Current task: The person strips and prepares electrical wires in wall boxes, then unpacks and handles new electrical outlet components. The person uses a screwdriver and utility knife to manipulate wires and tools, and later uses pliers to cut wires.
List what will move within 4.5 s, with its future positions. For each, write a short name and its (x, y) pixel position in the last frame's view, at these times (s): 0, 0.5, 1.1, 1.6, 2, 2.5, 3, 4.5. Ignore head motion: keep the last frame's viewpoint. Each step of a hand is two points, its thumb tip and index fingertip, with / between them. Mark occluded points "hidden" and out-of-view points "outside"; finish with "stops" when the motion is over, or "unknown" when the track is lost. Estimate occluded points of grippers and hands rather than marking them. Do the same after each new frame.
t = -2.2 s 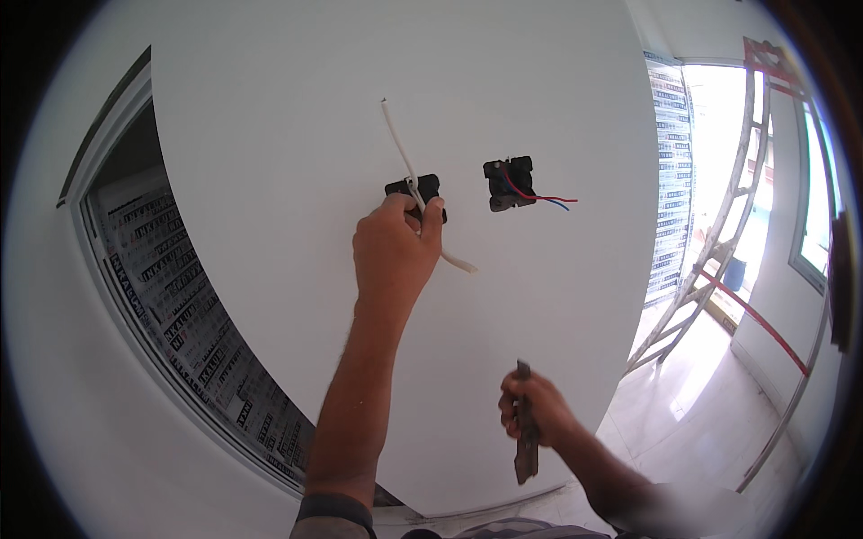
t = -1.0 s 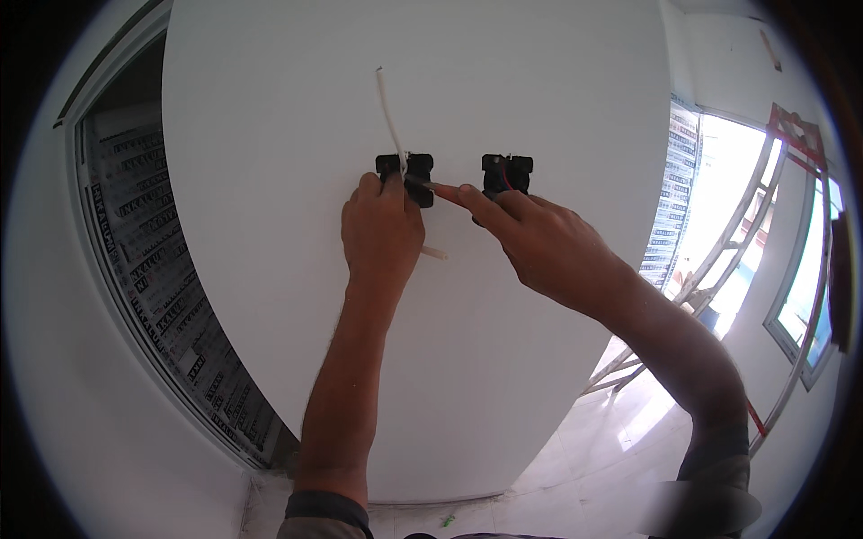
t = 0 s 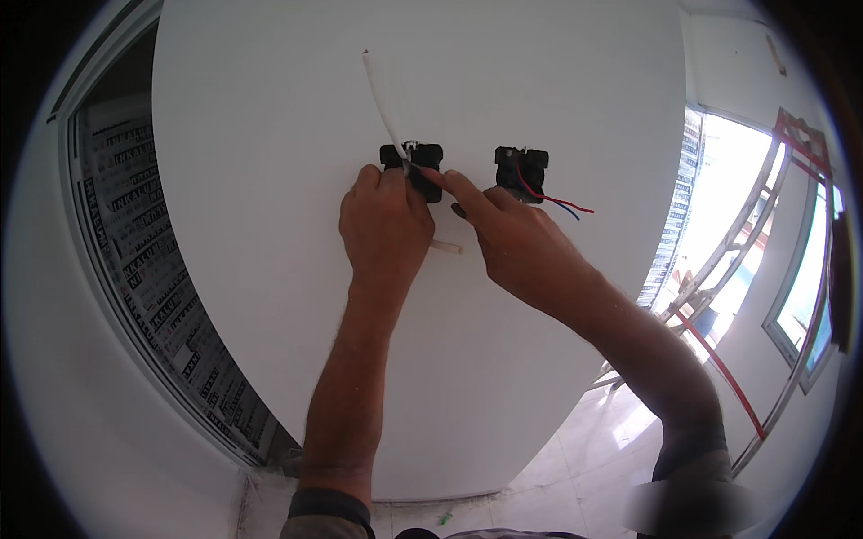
utility knife: (434, 177) (432, 176) (434, 181) (429, 180) (439, 193) (527, 237) (543, 167) (411, 193)
white cable with blue, black and red wires: (383, 112) (383, 112) (383, 112) (383, 112) (383, 112) (383, 112) (431, 145) (364, 184)
white cable sheath piece: (442, 245) (440, 246) (435, 245) (429, 245) (421, 253) hidden hidden hidden
left hand: (400, 183)/(399, 187) (399, 184)/(398, 188) (397, 182)/(396, 190) (396, 182)/(394, 190) (390, 188)/(387, 196) (383, 170)/(378, 175) (425, 152)/(421, 138) (350, 183)/(363, 179)
right hand: (490, 232)/(451, 171) (481, 235)/(445, 169) (481, 243)/(452, 177) (472, 239)/(444, 173) (477, 252)/(452, 189) (528, 287)/(520, 248) (486, 185)/(477, 181) (377, 197)/(386, 179)

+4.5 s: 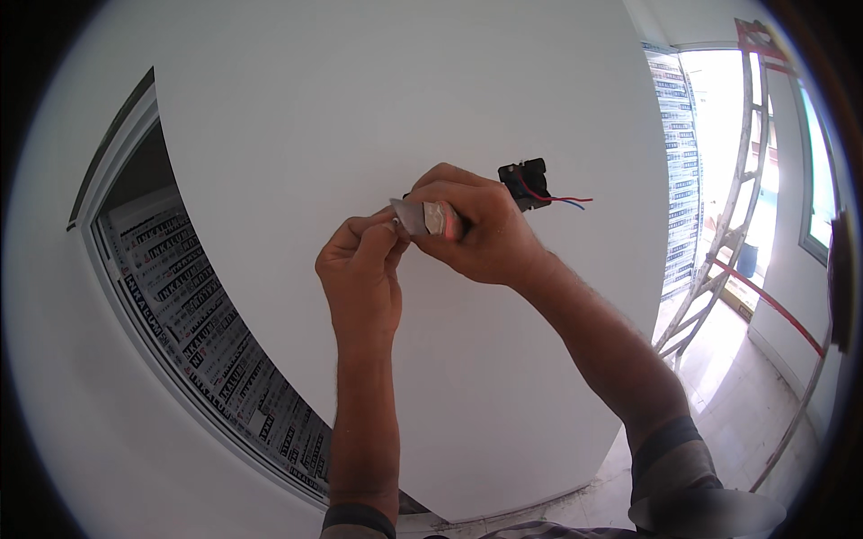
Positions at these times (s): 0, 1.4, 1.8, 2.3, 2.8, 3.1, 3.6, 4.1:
utility knife: (437, 220) (473, 184) (468, 221) (516, 210) (506, 188) (478, 88) (494, 112) (479, 161)
white cable with blue, black and red wires: (398, 222) (420, 205) (423, 213) (443, 227) (446, 225) (436, 205) stops
left hand: (386, 224)/(395, 219) (415, 203)/(413, 199) (408, 212)/(422, 215) (427, 261)/(430, 269) (443, 261)/(426, 282) (426, 275)/(417, 291) (418, 240)/(401, 243) (424, 218)/(422, 211)
right hand: (411, 230)/(413, 214) (433, 214)/(435, 205) (433, 232)/(434, 213) (460, 244)/(463, 240) (461, 207)/(468, 204) (458, 123)/(469, 129) (440, 150)/(453, 149) (440, 188)/(447, 192)

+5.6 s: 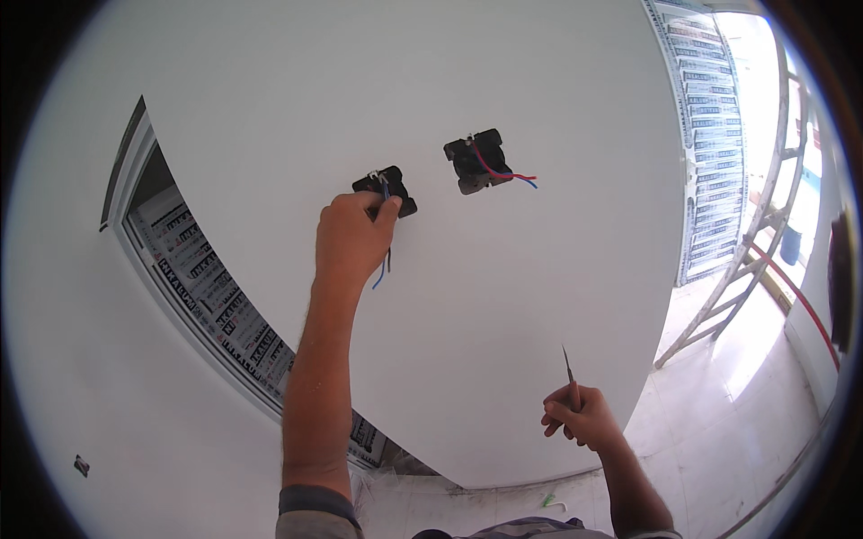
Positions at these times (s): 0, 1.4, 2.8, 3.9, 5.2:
utility knife: (573, 388) (575, 432) (576, 451) (569, 460) (572, 464)
white cable with blue, black and red wires: (387, 222) (394, 222) (395, 220) (404, 227) (389, 222)
left hand: (389, 204)/(380, 214) (379, 194)/(383, 209) (367, 221)/(353, 213) (404, 262)/(403, 273) (380, 197)/(386, 198)
right hand: (549, 404)/(550, 408) (558, 444)/(558, 449) (562, 463)/(563, 467) (557, 473)/(559, 477) (557, 477)/(560, 480)

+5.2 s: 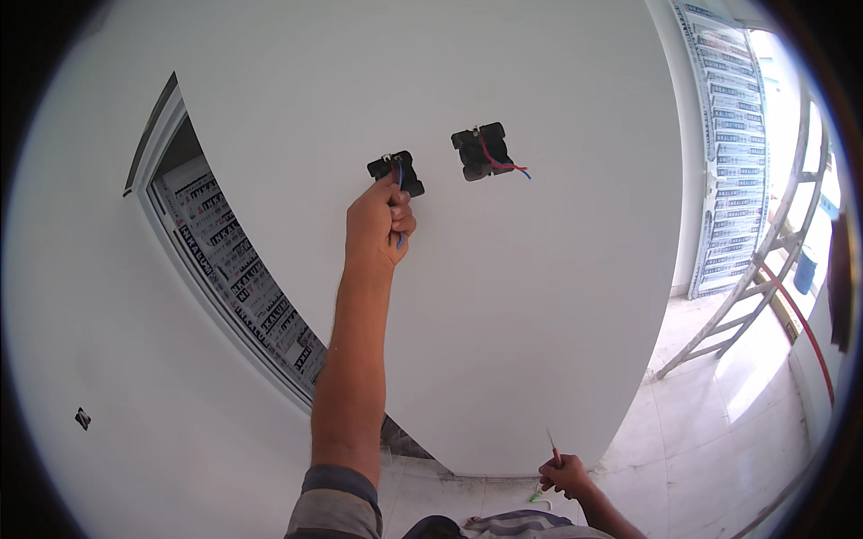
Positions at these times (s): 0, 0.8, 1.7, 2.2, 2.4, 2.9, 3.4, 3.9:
utility knife: (557, 458) (542, 458) (547, 440) (550, 451) (551, 452) (563, 453) (564, 457) (568, 467)
white cable with blue, black and red wires: (401, 202) (397, 200) (393, 185) (398, 198) (365, 158) (367, 137) stops
left hand: (394, 179)/(399, 180) (396, 176)/(394, 187) (392, 169)/(385, 171) (401, 199)/(395, 178) (382, 160)/(383, 157) (365, 124)/(375, 133) (358, 120)/(359, 126) (503, 174)/(499, 157)
right hand: (541, 469)/(543, 472) (528, 470)/(530, 474) (534, 453)/(537, 457) (535, 462)/(538, 466) (536, 463)/(539, 466) (549, 465)/(552, 470) (550, 470)/(552, 474) (553, 477)/(555, 483)

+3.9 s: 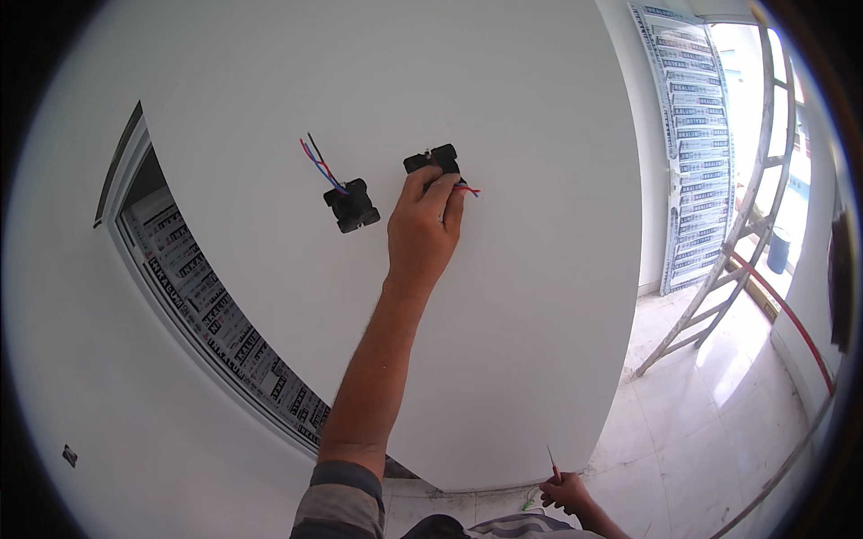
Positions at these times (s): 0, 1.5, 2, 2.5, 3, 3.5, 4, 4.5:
utility knife: (556, 473) (552, 474) (555, 474) (550, 478) (556, 474) (555, 478) (555, 496) (595, 531)
red and blue wire pair: (458, 186) (430, 192) (422, 172) (405, 123) (407, 120) (409, 122) (424, 153) hidden
left hand: (458, 194)/(454, 177) (430, 180)/(430, 177) (413, 186)/(419, 177) (416, 122)/(421, 133) (418, 113)/(420, 120) (427, 150)/(418, 131) (415, 97)/(417, 111) unknown
right hand: (542, 485)/(545, 490) (538, 488)/(543, 492) (540, 489)/(544, 493) (537, 493)/(541, 497) (543, 487)/(546, 492) (542, 490)/(545, 496) (543, 508)/(546, 512) outside

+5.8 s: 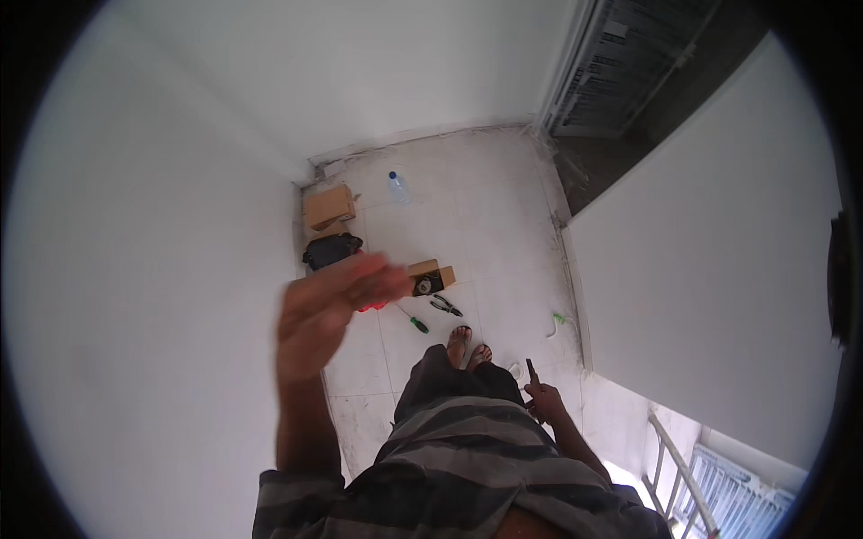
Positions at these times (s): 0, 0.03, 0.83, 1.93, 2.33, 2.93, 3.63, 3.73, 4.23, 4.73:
utility knife: (534, 377) (531, 377) (546, 373) (459, 359) (394, 367) (456, 295) (475, 275) stops
black shoulder bag: (332, 249) (332, 249) (332, 249) (332, 249) (332, 249) (332, 249) (333, 248) (331, 249) (354, 241) (371, 253)
left hand: (341, 315)/(368, 257) (372, 311)/(387, 272) (402, 395)/(404, 394) (392, 372)/(388, 376) (352, 380)/(352, 384) (328, 287)/(326, 288) (329, 250)/(322, 234) (327, 253)/(322, 239) (353, 236)/(348, 229) (373, 244)/(366, 243)
right hand: (528, 386)/(528, 392) (528, 382)/(528, 390) (543, 374)/(542, 383) (466, 384)/(463, 373) (399, 391)/(402, 384) (456, 299)/(458, 306) (475, 277)/(483, 277) (475, 275)/(483, 276) (476, 253)/(480, 254) (478, 261)/(482, 261)

